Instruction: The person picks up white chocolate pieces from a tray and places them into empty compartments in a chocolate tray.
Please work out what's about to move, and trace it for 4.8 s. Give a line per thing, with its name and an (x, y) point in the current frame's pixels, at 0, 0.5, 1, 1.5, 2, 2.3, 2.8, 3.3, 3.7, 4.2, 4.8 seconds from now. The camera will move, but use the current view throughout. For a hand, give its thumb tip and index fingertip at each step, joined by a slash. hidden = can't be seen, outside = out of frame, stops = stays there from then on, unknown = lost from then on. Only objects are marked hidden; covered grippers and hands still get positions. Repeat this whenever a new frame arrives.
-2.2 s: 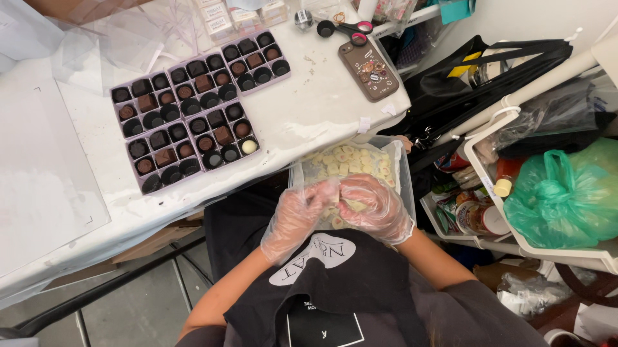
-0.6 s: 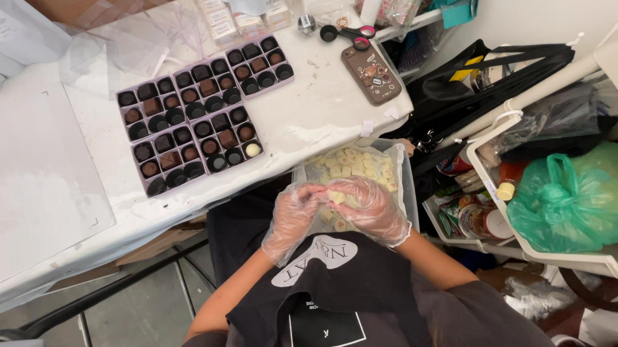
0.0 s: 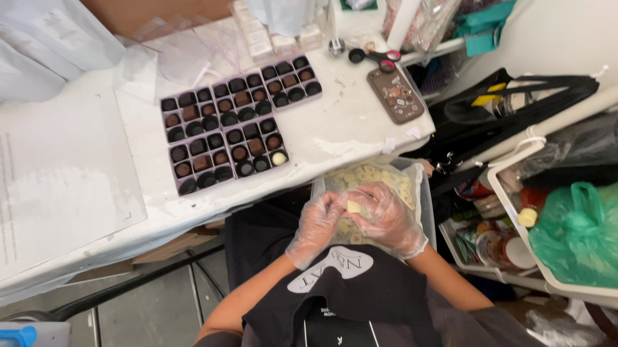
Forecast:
square white chocolate: (353, 206) (351, 213) (382, 178) (269, 163) (263, 169) (263, 168) (259, 165) stops
left hand: (345, 197)/(348, 204) (343, 205)/(343, 215) (350, 217)/(352, 220) (328, 227)/(324, 233) (301, 220)/(301, 231) (300, 221)/(302, 229) (300, 216)/(302, 227) (311, 204)/(308, 206) stops
right hand: (348, 210)/(348, 196) (347, 217)/(351, 207) (371, 189)/(374, 173) (266, 173)/(254, 157) (263, 169)/(250, 164) (263, 161)/(256, 164) (288, 160)/(287, 156) (359, 185)/(367, 184) (327, 180)/(337, 176) (328, 175)/(334, 173) (350, 171)/(363, 168)

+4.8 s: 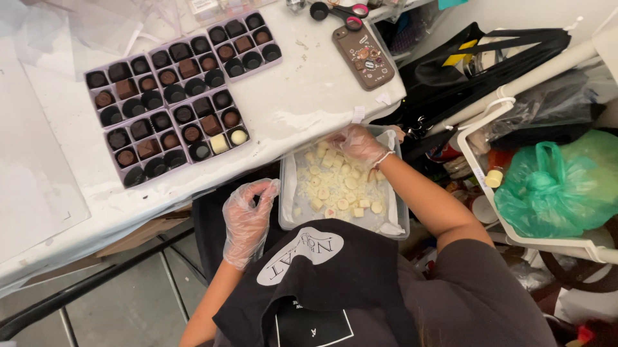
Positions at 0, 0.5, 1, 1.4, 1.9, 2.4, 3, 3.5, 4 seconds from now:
round white chocolate: hidden hidden hidden hidden (334, 185) (330, 189) (328, 194) (274, 177) (205, 155)
left hand: (275, 186)/(273, 185) (282, 186)/(277, 184) (282, 187)/(274, 185) (285, 187)/(280, 185) (317, 198)/(324, 178) (334, 196)/(329, 184) (329, 202)/(325, 189) (318, 196)/(315, 179) (318, 203)/(317, 191)
right hand: (321, 143)/(334, 138) (340, 142)/(336, 147) (365, 180)/(368, 171) (359, 147)/(358, 154) (333, 199)/(329, 176) (332, 191)/(331, 186) (333, 192)/(329, 184) (322, 208)/(315, 193) (207, 168)/(201, 152)

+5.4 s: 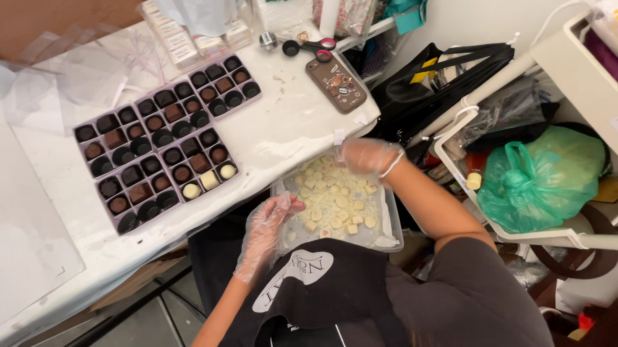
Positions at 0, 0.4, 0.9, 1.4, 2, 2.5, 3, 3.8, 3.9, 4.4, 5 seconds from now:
round white chocolate: hidden hidden (333, 179) (318, 198) (317, 200) (312, 197) (314, 195) (313, 200) (316, 202) (317, 207) (319, 198)
left hand: (286, 199)/(294, 195) (292, 196)/(299, 193) (303, 196)/(307, 192) (325, 204)/(314, 195) (320, 207)/(314, 200) (323, 203)/(313, 196) (327, 200)/(317, 192) (306, 200)/(312, 202) (306, 201)/(311, 198) (311, 202)/(317, 208) (307, 204)/(310, 210)
right hand: (330, 173)/(337, 170) (337, 162)/(342, 163) (336, 175)/(333, 170) (317, 191)/(313, 187) (317, 194)/(312, 193) (331, 190)/(320, 188) (323, 186)/(320, 181) (315, 209)/(311, 190) (318, 205)/(312, 188) (322, 210)/(316, 187) (317, 206)/(305, 182)

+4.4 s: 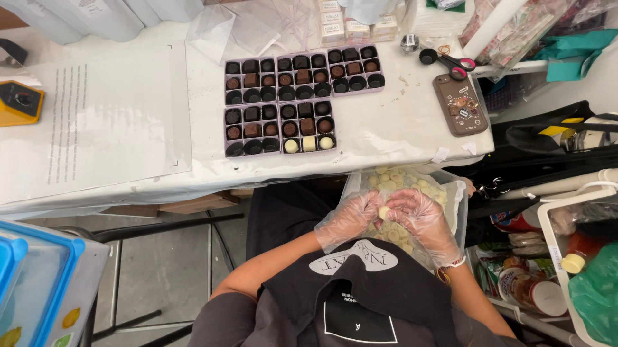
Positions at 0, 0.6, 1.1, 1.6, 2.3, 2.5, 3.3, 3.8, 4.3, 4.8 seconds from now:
round white chocolate: (384, 212) (395, 203) (340, 83) stops
round white chocolate: hidden hidden hidden hidden hidden hidden (397, 193) (385, 202) stops
left hand: (381, 205)/(385, 213) (379, 204)/(379, 211) (385, 219)/(374, 221) (383, 220)/(376, 222) (381, 208)/(377, 202) (380, 208)/(388, 187) (384, 205)/(385, 189) (385, 207)/(379, 199) (379, 196)/(384, 194) (392, 211)/(383, 201)
right hand: (389, 216)/(392, 193) (390, 209)/(389, 183) (344, 80)/(333, 79) (340, 81)/(333, 88) (393, 105)/(380, 118) (429, 186)/(414, 184) (402, 192)/(398, 190) (387, 204)/(384, 196) (386, 203)/(389, 189) (389, 197)/(389, 189)

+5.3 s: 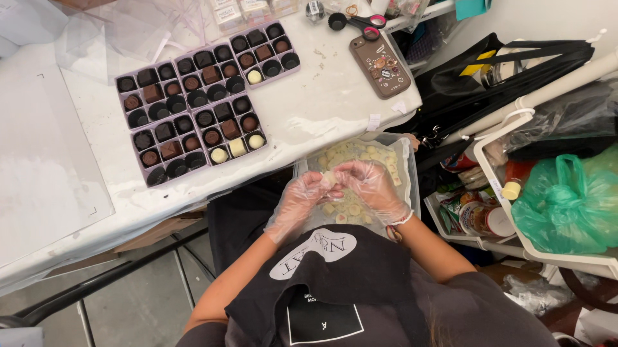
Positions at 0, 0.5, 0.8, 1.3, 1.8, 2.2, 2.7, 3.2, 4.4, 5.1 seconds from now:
round white chocolate: (327, 179) (327, 177) (330, 180) (336, 184) (339, 185) (354, 191) (312, 124) (193, 95) (198, 99) (198, 99)
left hand: (332, 184)/(325, 174) (330, 179)/(329, 178) (335, 184)/(329, 177) (337, 189)/(331, 182) (337, 192)/(335, 184) (336, 192)/(338, 193) (332, 196)/(333, 184) (331, 200)/(331, 190) (312, 180)/(319, 190) (318, 172)/(323, 168)
right hand: (337, 172)/(335, 166) (335, 173)/(332, 170) (342, 169)/(336, 168) (341, 180)/(338, 174) (347, 185)/(344, 176) (347, 205)/(341, 190) (308, 137)/(292, 122) (189, 103)/(177, 96) (278, 129)/(278, 135) (344, 164)/(344, 163)

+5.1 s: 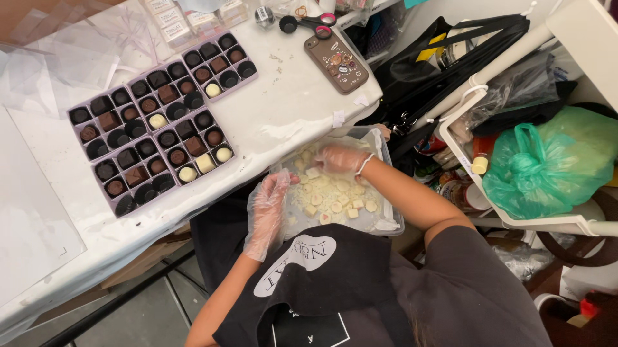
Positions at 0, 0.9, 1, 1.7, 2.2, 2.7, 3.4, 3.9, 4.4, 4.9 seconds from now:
square white chocolate: hidden (323, 180) (322, 181) (311, 194) stops
left hand: (291, 179)/(296, 174) (301, 187)/(301, 179) (300, 187)/(299, 177) (309, 192)/(306, 188) (316, 198)/(306, 180) (311, 200)/(305, 184) stops
right hand: (320, 166)/(320, 165) (328, 189)/(315, 177) (328, 187)/(313, 176) (306, 206)/(299, 190) (315, 194)/(308, 177) (313, 186)/(306, 176) (302, 199)/(304, 180) (312, 200)/(305, 183) (304, 196)/(300, 185) (311, 177)/(309, 178)

